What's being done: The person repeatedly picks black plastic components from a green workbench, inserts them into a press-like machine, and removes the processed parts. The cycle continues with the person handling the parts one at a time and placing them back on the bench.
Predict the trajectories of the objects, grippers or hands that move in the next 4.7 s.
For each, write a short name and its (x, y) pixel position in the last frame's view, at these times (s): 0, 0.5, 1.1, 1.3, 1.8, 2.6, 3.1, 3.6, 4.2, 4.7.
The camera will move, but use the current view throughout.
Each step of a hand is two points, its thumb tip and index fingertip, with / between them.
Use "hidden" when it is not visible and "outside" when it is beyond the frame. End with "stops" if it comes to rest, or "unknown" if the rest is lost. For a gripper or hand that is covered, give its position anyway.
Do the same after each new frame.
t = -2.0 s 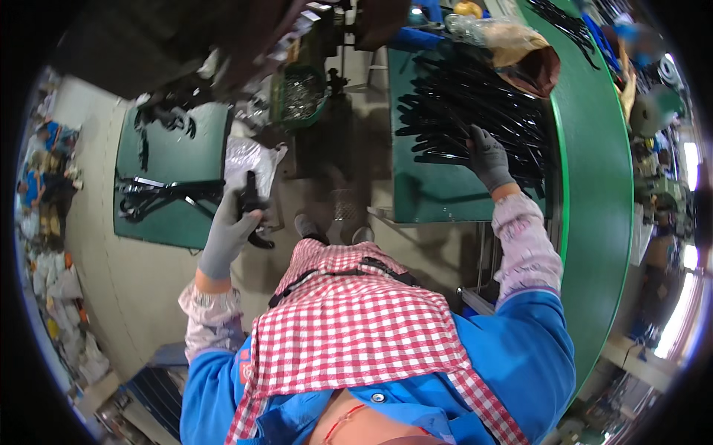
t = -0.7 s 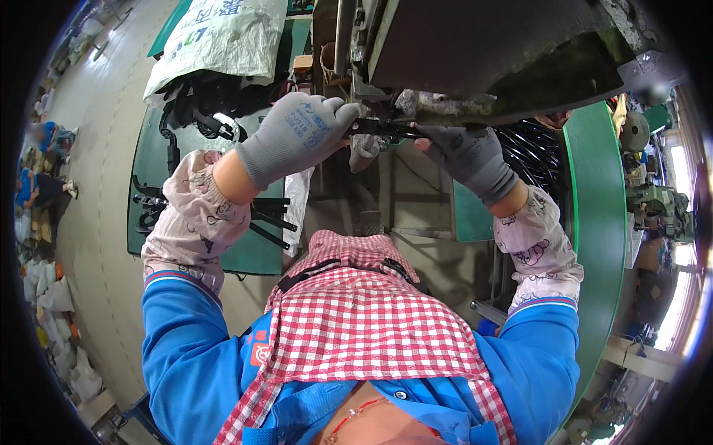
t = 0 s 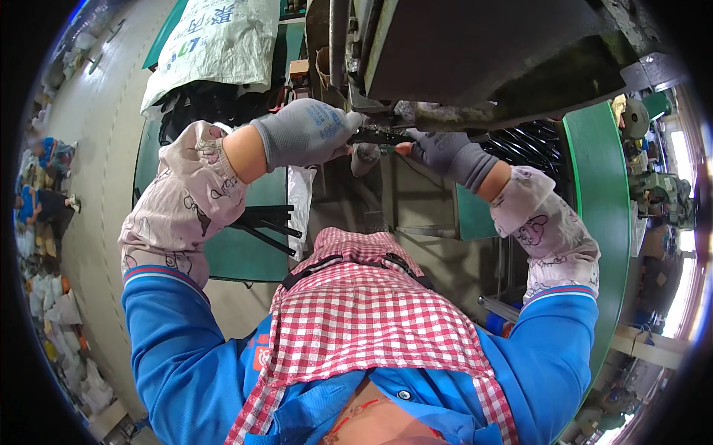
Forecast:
black plastic hooked handle: (356, 135) (339, 108) (226, 146) (151, 203) (156, 191) stops
bent glossy black tube: (399, 139) (425, 208) (319, 177) (226, 200) (230, 206) (230, 206) (230, 206) (230, 206) (230, 206) hidden
black plastic hooked handle: (170, 163) (170, 163) (170, 163) (170, 163) (173, 152) (343, 229) (414, 254) (389, 252) (374, 207) (351, 157)
bent glossy black tube: hidden hidden hidden hidden hidden hidden hidden (495, 174) (430, 193) (386, 152)
left hand: (343, 148)/(346, 123) (430, 220)/(432, 207) (304, 162)/(318, 164) (232, 204)/(225, 204) (189, 162)/(183, 155) (344, 236)/(339, 213) (418, 269)/(400, 249) (402, 262)/(384, 245) (377, 227)/(370, 191) (343, 171)/(338, 145)
right hand: (397, 148)/(403, 132) (385, 121)/(389, 113) (402, 126)/(401, 112) (400, 137)/(400, 123) (408, 135)/(406, 125) (361, 135)/(363, 126) (330, 128)/(329, 129) (494, 178)/(502, 168) (447, 200)/(448, 183) (396, 160)/(412, 146)

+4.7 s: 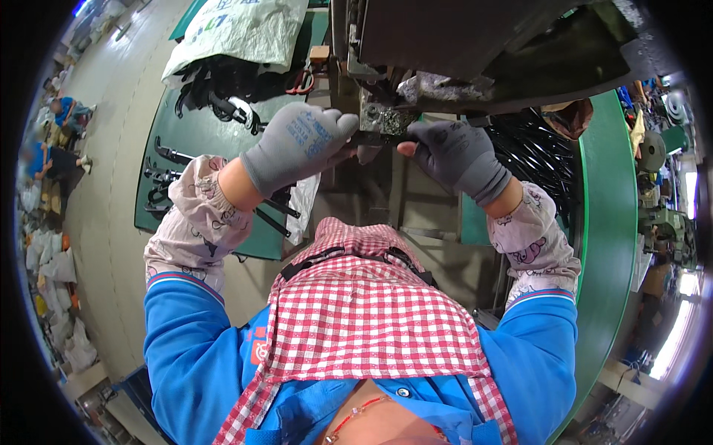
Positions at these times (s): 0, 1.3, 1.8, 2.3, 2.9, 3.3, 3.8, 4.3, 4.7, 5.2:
black plastic hooked handle: (356, 138) (324, 75) (163, 148) hidden hidden hidden hidden hidden hidden hidden
bent glossy black tube: (394, 140) (426, 187) (236, 174) hidden hidden hidden hidden hidden hidden hidden
black plastic hooked handle: hidden hidden (219, 108) (222, 105) (271, 153) (349, 225) (414, 222) (409, 213) (355, 192) (360, 116)
bent glossy black tube: hidden hidden hidden hidden (540, 210) (521, 208) (559, 220) (501, 220) (436, 188) (448, 130)
left hand: (347, 152)/(346, 126) (446, 210)/(448, 209) (223, 177)/(224, 196) (231, 120)/(233, 113) (259, 146)/(272, 139) (348, 231)/(349, 214) (410, 241)/(402, 211) (395, 231)/(401, 196) (345, 205)/(345, 176) (351, 135)/(355, 108)
right hand: (402, 147)/(420, 137) (413, 123)/(419, 119) (411, 132)/(418, 120) (398, 133)/(397, 124) (364, 124)/(363, 120) (509, 188)/(516, 192) (544, 231)/(563, 219) (498, 229)/(500, 219) (437, 198)/(454, 185) (450, 146)/(461, 121)

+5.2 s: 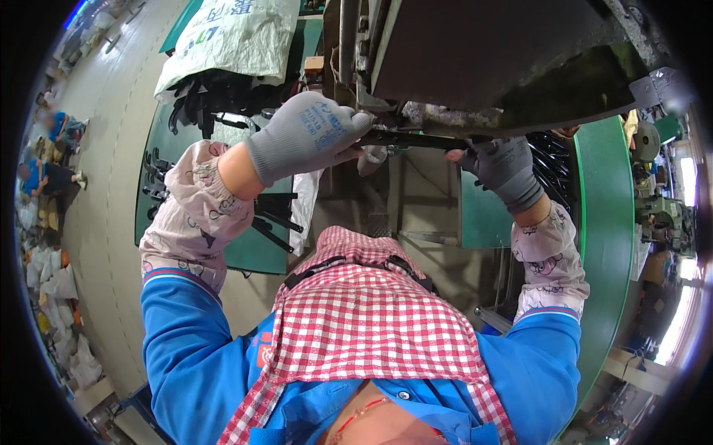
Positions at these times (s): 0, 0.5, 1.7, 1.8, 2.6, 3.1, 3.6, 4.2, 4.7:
black plastic hooked handle: (362, 137) (369, 134) (367, 123) (370, 123) (163, 163) (163, 163) hidden hidden hidden
bent glossy black tube: (448, 144) (443, 159) (430, 204) (432, 205) (237, 188) hidden hidden hidden hidden
black plastic hooked handle: (234, 121) (234, 121) (234, 121) (234, 121) (234, 121) (229, 132) (286, 195) (358, 218) (356, 193)
bent glossy black tube: hidden hidden hidden hidden hidden hidden hidden (497, 157) (444, 192)
left hand: (352, 153)/(355, 125) (355, 143)/(356, 122) (449, 219)/(455, 220) (451, 220)/(455, 222) (228, 151)/(219, 150) (239, 134)/(234, 133) (288, 210)/(291, 183) (380, 237)/(374, 215) (375, 217)/(379, 180)
right hand: (450, 158)/(459, 133) (435, 164)/(453, 163) (399, 125)/(407, 126) (403, 123)/(410, 126) (408, 140)/(411, 137) (409, 141)/(402, 138) (398, 125)/(390, 122) (495, 165)/(496, 156) (460, 204)/(456, 184)

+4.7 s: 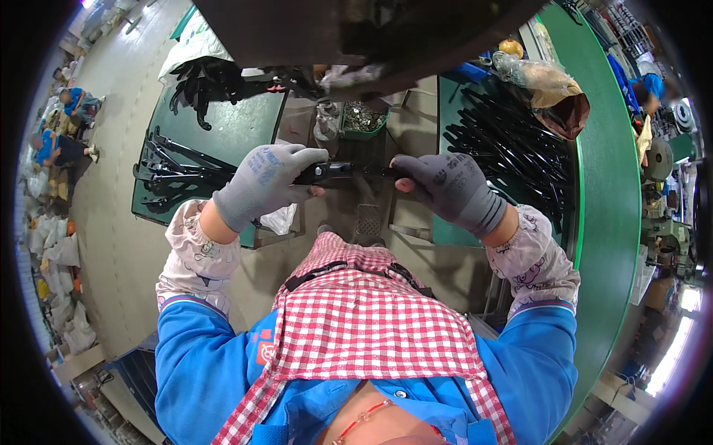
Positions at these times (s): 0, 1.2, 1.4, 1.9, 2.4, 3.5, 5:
black plastic hooked handle: (315, 172) (338, 105) (333, 96) (310, 78) (154, 141) hidden hidden
bent glossy black tube: (390, 172) (408, 191) (396, 197) (377, 193) (215, 161) hidden hidden
black plastic hooked handle: (202, 111) (202, 111) (202, 111) (202, 111) (202, 111) (226, 127) (288, 116)
left hand: (315, 193)/(321, 156) (315, 129)/(303, 88) (372, 186)/(376, 174) (391, 214)/(400, 221) (206, 163)/(205, 179) (217, 122)/(226, 108) (284, 130)/(289, 98)
right hand: (402, 185)/(401, 164) (365, 125)/(364, 134) (376, 106)/(383, 94) (378, 111)/(384, 111) (381, 130)/(390, 127) (324, 109)/(323, 110) (355, 129)/(356, 108)

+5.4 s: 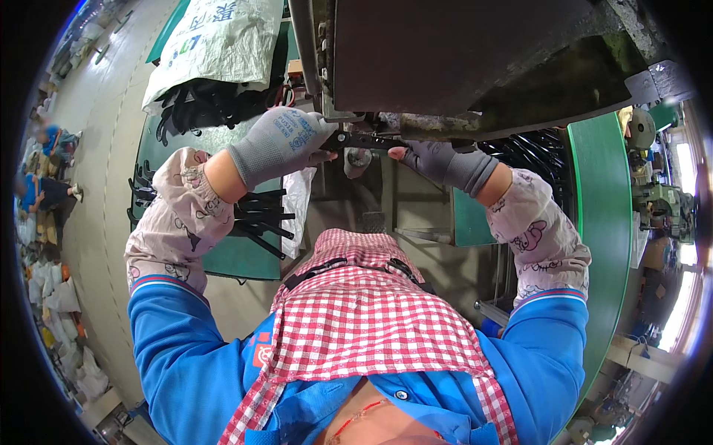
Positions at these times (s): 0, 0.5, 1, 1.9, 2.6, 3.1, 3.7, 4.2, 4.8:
black plastic hooked handle: (339, 139) (332, 116) (329, 107) (150, 178) hidden hidden hidden hidden hidden
bent glossy black tube: (392, 145) (424, 208) (425, 206) (240, 196) hidden hidden hidden hidden hidden
black plastic hooked handle: hidden hidden hidden (203, 104) (182, 151) (343, 288) (340, 262) (351, 239) (350, 190)
bent glossy black tube: hidden hidden hidden hidden hidden hidden (470, 162) (474, 174) (379, 186)
left hand: (334, 153)/(326, 128) (347, 164)/(331, 124) (447, 233)/(450, 241) (229, 101)/(212, 90) (184, 166)/(167, 157) (339, 281)/(351, 267) (344, 263)/(332, 249) (370, 229)/(358, 215) (343, 204)/(336, 187)
right hand: (390, 153)/(393, 133) (399, 144)/(392, 157) (381, 114)/(394, 100) (406, 136)/(405, 128) (390, 147)/(384, 142) (353, 135)/(356, 128) (461, 155)/(471, 142) (480, 183)/(479, 170) (384, 199)/(386, 178)

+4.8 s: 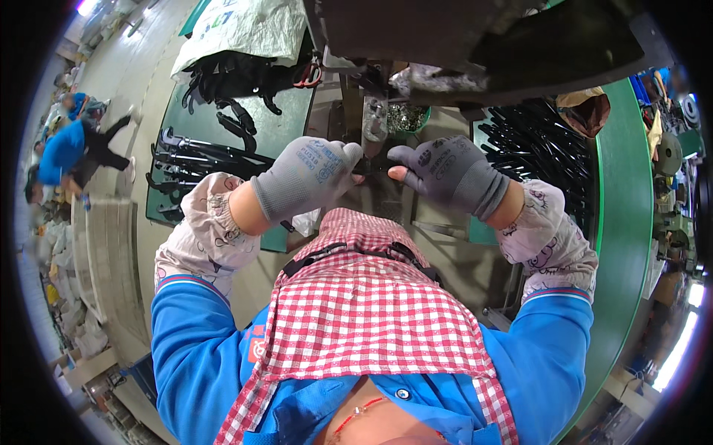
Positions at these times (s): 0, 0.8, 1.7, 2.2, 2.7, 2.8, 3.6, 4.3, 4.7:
black plastic hooked handle: (361, 165) (359, 105) (384, 118) (372, 120) (337, 100) (329, 98) (326, 122) (173, 143) hidden
bent glossy black tube: (390, 164) (419, 131) (385, 131) (435, 169) (441, 164) (462, 172) (456, 182) (249, 150) (249, 150)
black plastic hooked handle: (236, 130) (236, 130) (236, 130) (236, 130) (236, 130) (236, 130) (236, 130) (236, 130) (237, 112)
left hand: (352, 179)/(347, 161) (365, 128)/(365, 107) (185, 104)/(175, 110) (214, 47)/(213, 40) (331, 56)/(347, 36) (335, 121)/(348, 90) (333, 167)/(347, 141) (212, 152)/(210, 129) (256, 119)/(242, 116)
right hand: (393, 176)/(399, 157) (407, 129)/(416, 129) (442, 178)/(461, 191) (437, 187)/(446, 186) (420, 164)/(424, 143) (448, 173)/(464, 161) (444, 194)/(456, 183) (415, 126)/(424, 123) (426, 117)/(436, 112)

